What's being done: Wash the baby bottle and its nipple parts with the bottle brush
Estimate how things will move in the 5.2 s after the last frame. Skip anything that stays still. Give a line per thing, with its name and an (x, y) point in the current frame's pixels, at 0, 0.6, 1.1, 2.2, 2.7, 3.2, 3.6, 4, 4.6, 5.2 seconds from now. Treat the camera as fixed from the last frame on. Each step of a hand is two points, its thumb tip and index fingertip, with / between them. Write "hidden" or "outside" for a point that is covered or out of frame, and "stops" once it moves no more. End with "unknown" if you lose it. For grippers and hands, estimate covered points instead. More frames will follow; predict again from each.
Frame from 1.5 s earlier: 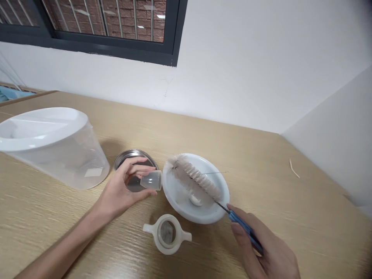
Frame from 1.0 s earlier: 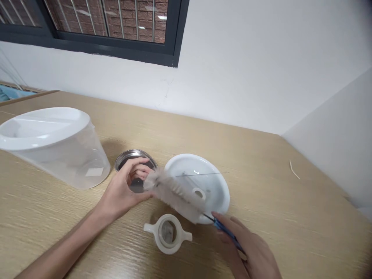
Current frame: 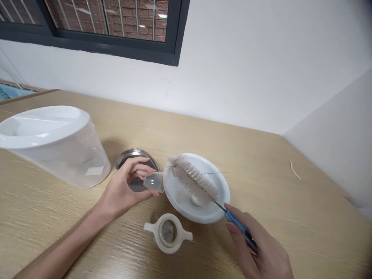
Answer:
bottle brush with blue handle: (209, 195) (216, 193) (210, 198) hidden hidden hidden (236, 206) (251, 178) (265, 178) (313, 163)
clear plastic bottle cap: (154, 182) (154, 183) (154, 182) (153, 177) (152, 181) (158, 198) (135, 160) (148, 175) stops
left hand: (158, 192)/(148, 161) (158, 193)/(148, 162) (159, 193)/(147, 162) (156, 191)/(147, 163) (156, 196)/(150, 166) (158, 207)/(166, 188) (141, 174)/(136, 153) (136, 160)/(134, 147) (137, 158)/(133, 147) (163, 163)/(158, 152)

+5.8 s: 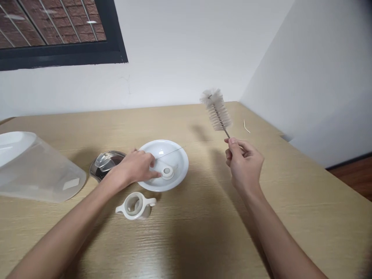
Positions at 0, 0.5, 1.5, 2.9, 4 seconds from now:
bottle brush with blue handle: (223, 126) (209, 129) (166, 165) (169, 163) (172, 160)
clear silicone nipple: (157, 168) (147, 161) (128, 166) (129, 168) (125, 167)
left hand: (160, 173)/(152, 171) (149, 168)/(150, 152) (130, 170)/(116, 153) (129, 171)/(111, 159) (128, 173)/(119, 156)
right hand: (231, 138)/(225, 142) (221, 144)/(218, 146) (183, 176)/(180, 170) (183, 176)/(181, 169) (187, 172)/(186, 168)

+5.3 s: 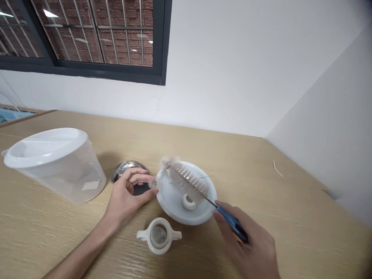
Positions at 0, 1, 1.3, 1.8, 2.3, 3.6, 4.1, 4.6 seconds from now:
bottle brush with blue handle: (199, 192) (196, 196) (197, 198) (199, 200) (208, 190) (204, 190) (206, 192) (211, 188)
left hand: (157, 187)/(145, 172) (156, 187)/(139, 176) (157, 187)/(141, 176) (158, 187)/(141, 175) (159, 189)/(146, 175) (158, 188)/(151, 171) (158, 188)/(150, 172) (158, 188)/(153, 172)
right hand: (217, 213)/(216, 206) (215, 216)/(213, 208) (216, 217)/(215, 210) (219, 218)/(218, 209) (227, 211)/(225, 206) (221, 211)/(221, 204) (224, 213)/(223, 207) (229, 208)/(228, 203)

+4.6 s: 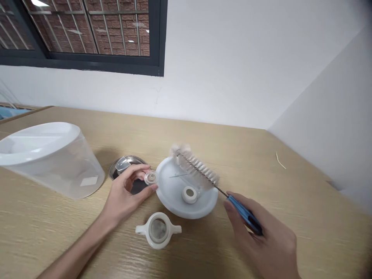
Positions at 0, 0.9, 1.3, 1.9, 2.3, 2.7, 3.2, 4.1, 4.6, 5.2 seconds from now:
bottle brush with blue handle: (212, 182) (209, 184) (208, 186) (199, 196) (203, 188) (201, 192) (200, 193) (206, 194) (200, 193) (206, 190)
clear silicone nipple: (150, 177) (153, 173) (152, 174) (150, 173) (150, 175) (149, 174) (151, 176) (149, 172) (147, 167) (151, 171)
left hand: (156, 184)/(151, 167) (151, 175)/(151, 169) (150, 174)/(148, 171) (149, 173)/(149, 167) (149, 173)/(148, 171) (147, 172)/(146, 170) (148, 174)/(149, 171) (148, 172)/(145, 168) (146, 170)/(142, 163) (151, 172)/(149, 165)
right hand: (230, 203)/(229, 197) (228, 204)/(226, 200) (227, 205)/(225, 201) (222, 214)/(218, 204) (225, 207)/(222, 199) (221, 209)/(218, 202) (222, 212)/(219, 204) (228, 212)/(225, 203) (222, 213)/(218, 204) (224, 210)/(222, 203)

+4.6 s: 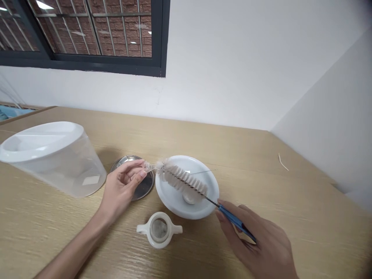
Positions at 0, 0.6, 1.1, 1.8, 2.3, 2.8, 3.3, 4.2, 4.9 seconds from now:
bottle brush with blue handle: (201, 194) (207, 191) (211, 186) (208, 186) (207, 187) (211, 189) (201, 190) (201, 192) (207, 189)
clear silicone nipple: (149, 167) (153, 171) (153, 173) (152, 173) (153, 173) (152, 174) (151, 172) stops
left hand: (148, 170)/(144, 163) (152, 172)/(150, 165) (150, 176)/(149, 170) (150, 173)/(147, 170) (151, 173)/(147, 171) (152, 173)/(147, 172) (151, 172)/(147, 171) stops
right hand: (223, 214)/(220, 205) (226, 211)/(224, 204) (228, 206)/(227, 201) (226, 207)/(225, 199) (226, 207)/(225, 200) (229, 208)/(228, 200) (223, 210)/(221, 201) (222, 211)/(218, 202) (228, 209)/(226, 201)

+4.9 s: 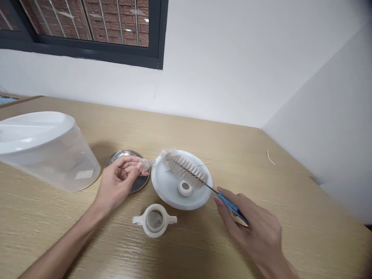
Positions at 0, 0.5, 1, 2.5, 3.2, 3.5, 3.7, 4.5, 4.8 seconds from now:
bottle brush with blue handle: (202, 181) (206, 178) (202, 182) (188, 186) (198, 183) (204, 179) (205, 179) (202, 179) (201, 179)
clear silicone nipple: (147, 164) (147, 165) (148, 165) (144, 164) (141, 157) (143, 159) (146, 162) (148, 166) (149, 166)
left hand: (147, 163)/(141, 162) (147, 163)/(142, 162) (147, 164)/(142, 162) (145, 164)/(140, 160) (141, 160)/(136, 153) (141, 163)/(138, 153) (142, 165)/(143, 157) (145, 167)/(145, 163) (146, 167)/(147, 163)
right hand: (220, 199)/(218, 192) (223, 199)/(223, 190) (219, 200)/(219, 193) (208, 204)/(206, 195) (215, 200)/(214, 192) (222, 199)/(222, 192) (225, 200)/(225, 194) (221, 199)/(218, 193) (219, 199)/(217, 193)

